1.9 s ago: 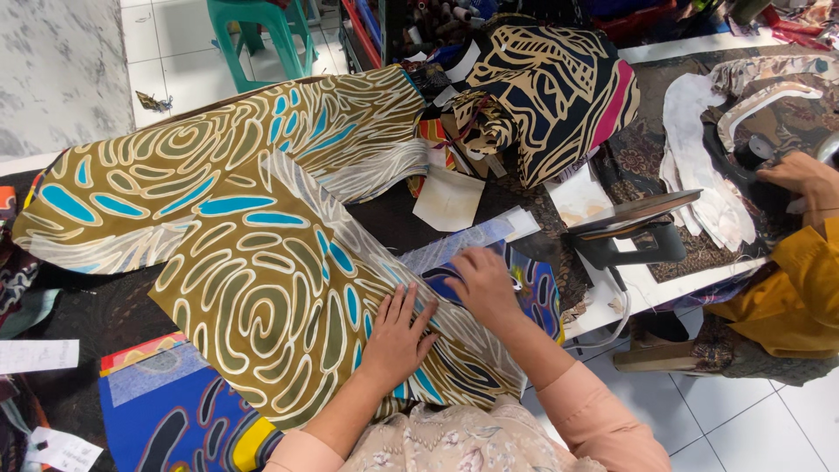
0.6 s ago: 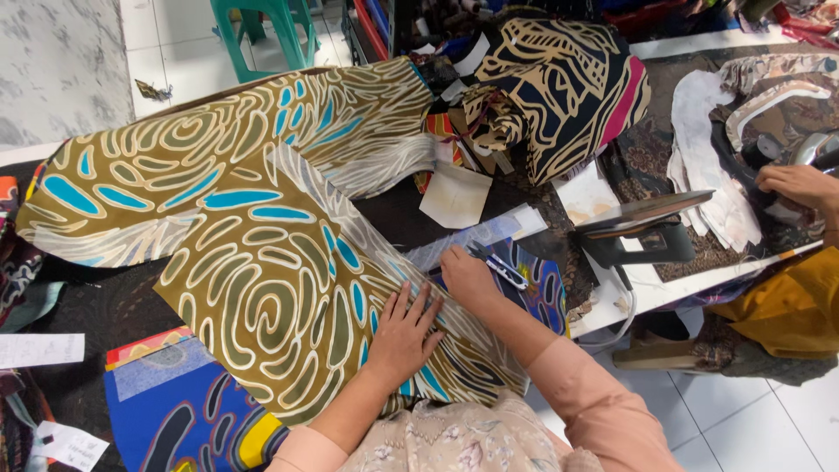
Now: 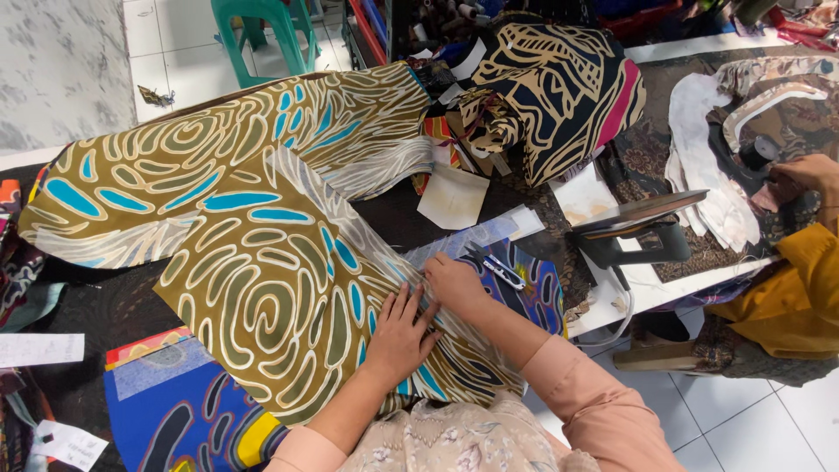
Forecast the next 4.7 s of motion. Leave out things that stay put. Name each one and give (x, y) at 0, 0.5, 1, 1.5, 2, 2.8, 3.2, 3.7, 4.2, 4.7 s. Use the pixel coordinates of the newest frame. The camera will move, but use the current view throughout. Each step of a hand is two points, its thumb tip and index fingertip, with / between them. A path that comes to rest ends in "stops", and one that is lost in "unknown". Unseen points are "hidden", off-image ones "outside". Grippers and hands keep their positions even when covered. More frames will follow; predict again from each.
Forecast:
left hand: (439, 333)/(435, 299) (439, 334)/(436, 300) (442, 333)/(434, 305) (442, 329)/(438, 296) (432, 316)/(417, 277) (433, 319)/(419, 280) (433, 319)/(418, 281) (432, 315)/(413, 277) stops
right hand: (428, 280)/(427, 274) (428, 285)/(427, 275) (425, 289)/(423, 275) (426, 282)/(424, 266) (423, 278)/(420, 268) (420, 273)/(421, 266) (417, 271)/(416, 261) (417, 268)/(418, 261) (418, 266)/(419, 259) (446, 257)/(455, 247)

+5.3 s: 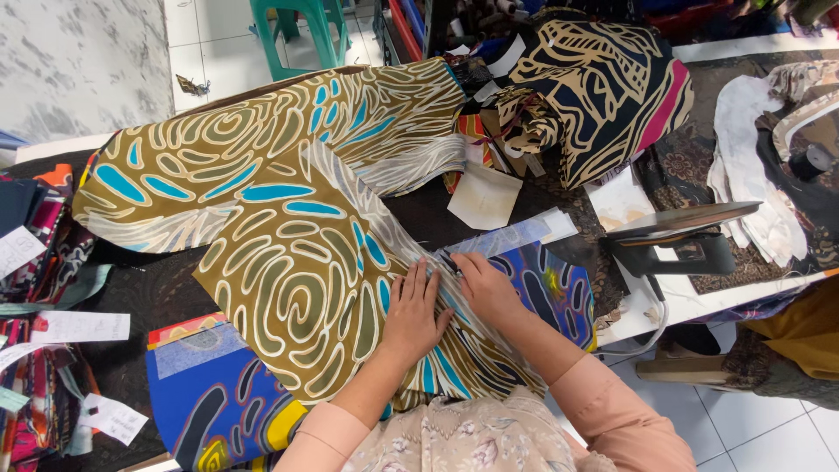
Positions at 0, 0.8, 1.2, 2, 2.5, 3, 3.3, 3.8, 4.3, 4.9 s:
small blue and silver thread snips: (454, 265) (446, 268) (451, 261) (455, 267) (447, 267) (445, 267) (446, 266) (474, 251) (493, 254) (493, 254)
right hand: (462, 279)/(454, 258) (460, 279)/(448, 264) (459, 272)/(452, 252) (466, 279)/(454, 260) (458, 277)/(447, 260) (457, 277)/(446, 259) (456, 277)/(446, 259) (470, 261)/(467, 235) (441, 270)/(437, 258) (437, 266)/(434, 254)

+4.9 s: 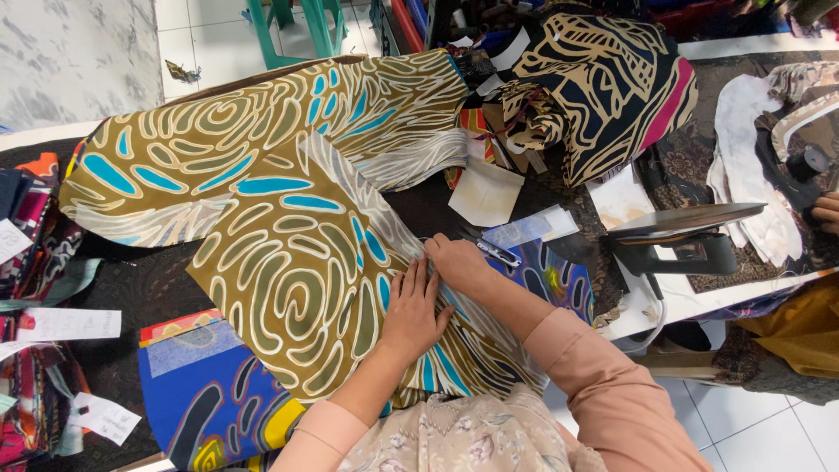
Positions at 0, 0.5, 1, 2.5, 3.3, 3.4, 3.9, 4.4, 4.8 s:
left hand: (452, 308)/(434, 267) (451, 307)/(434, 267) (450, 307)/(432, 268) (431, 289)/(419, 256) (430, 289)/(418, 256) stops
right hand: (437, 264)/(434, 251) (433, 259)/(435, 251) (430, 250)/(433, 245) (426, 248)/(428, 241) (421, 243)/(424, 236) (423, 246)/(425, 239) (424, 249)/(425, 239) (423, 252)/(422, 240) (419, 241)/(422, 235)

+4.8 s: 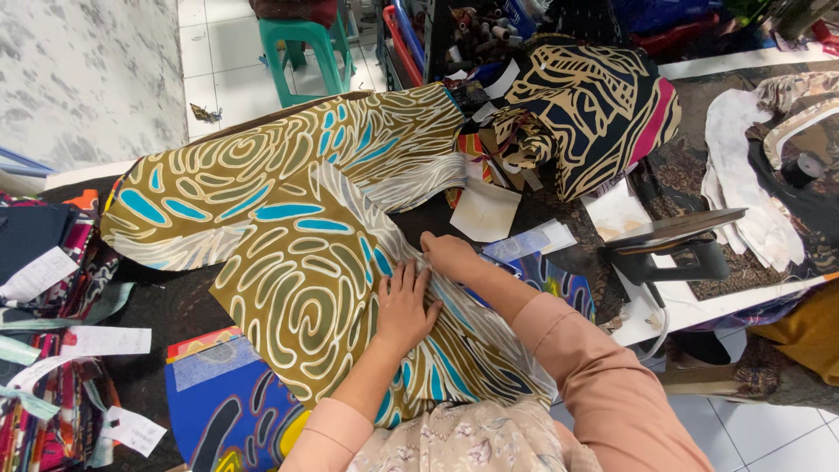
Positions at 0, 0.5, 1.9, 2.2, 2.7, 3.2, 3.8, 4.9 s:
small blue and silver thread snips: (499, 266) (499, 266) (499, 266) (499, 266) (487, 254) (440, 261) (437, 258) (432, 257)
right hand: (427, 254)/(430, 248) (425, 253)/(428, 248) (426, 257)/(428, 257) (437, 278)/(431, 271) (467, 255)/(470, 236) (442, 268)/(433, 249) (439, 266)/(433, 246) (437, 264)/(432, 244)

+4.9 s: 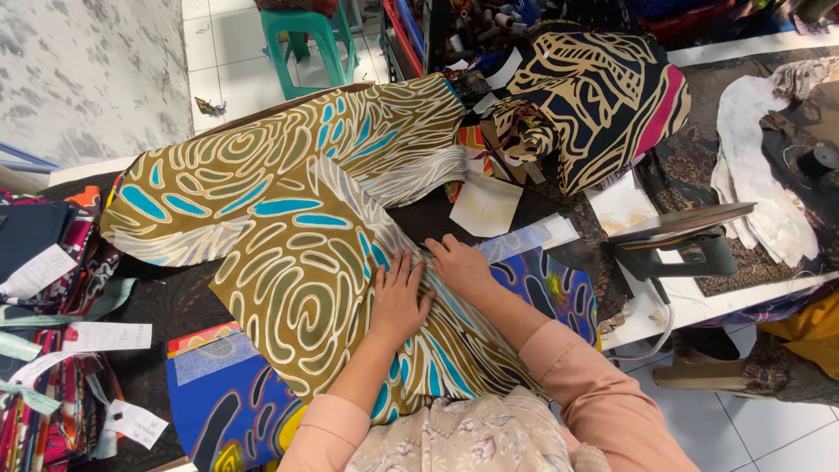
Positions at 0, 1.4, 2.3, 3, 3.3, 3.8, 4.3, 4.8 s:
small blue and silver thread snips: (429, 254) (429, 254) (427, 254) (429, 258) (439, 243) (480, 250) stops
right hand: (434, 261)/(429, 241) (435, 260)/(428, 239) (434, 261)/(426, 239) (438, 262)/(425, 242) (444, 253)/(434, 229) (426, 256)/(423, 247) (422, 246)/(425, 239) (423, 244)/(426, 237)

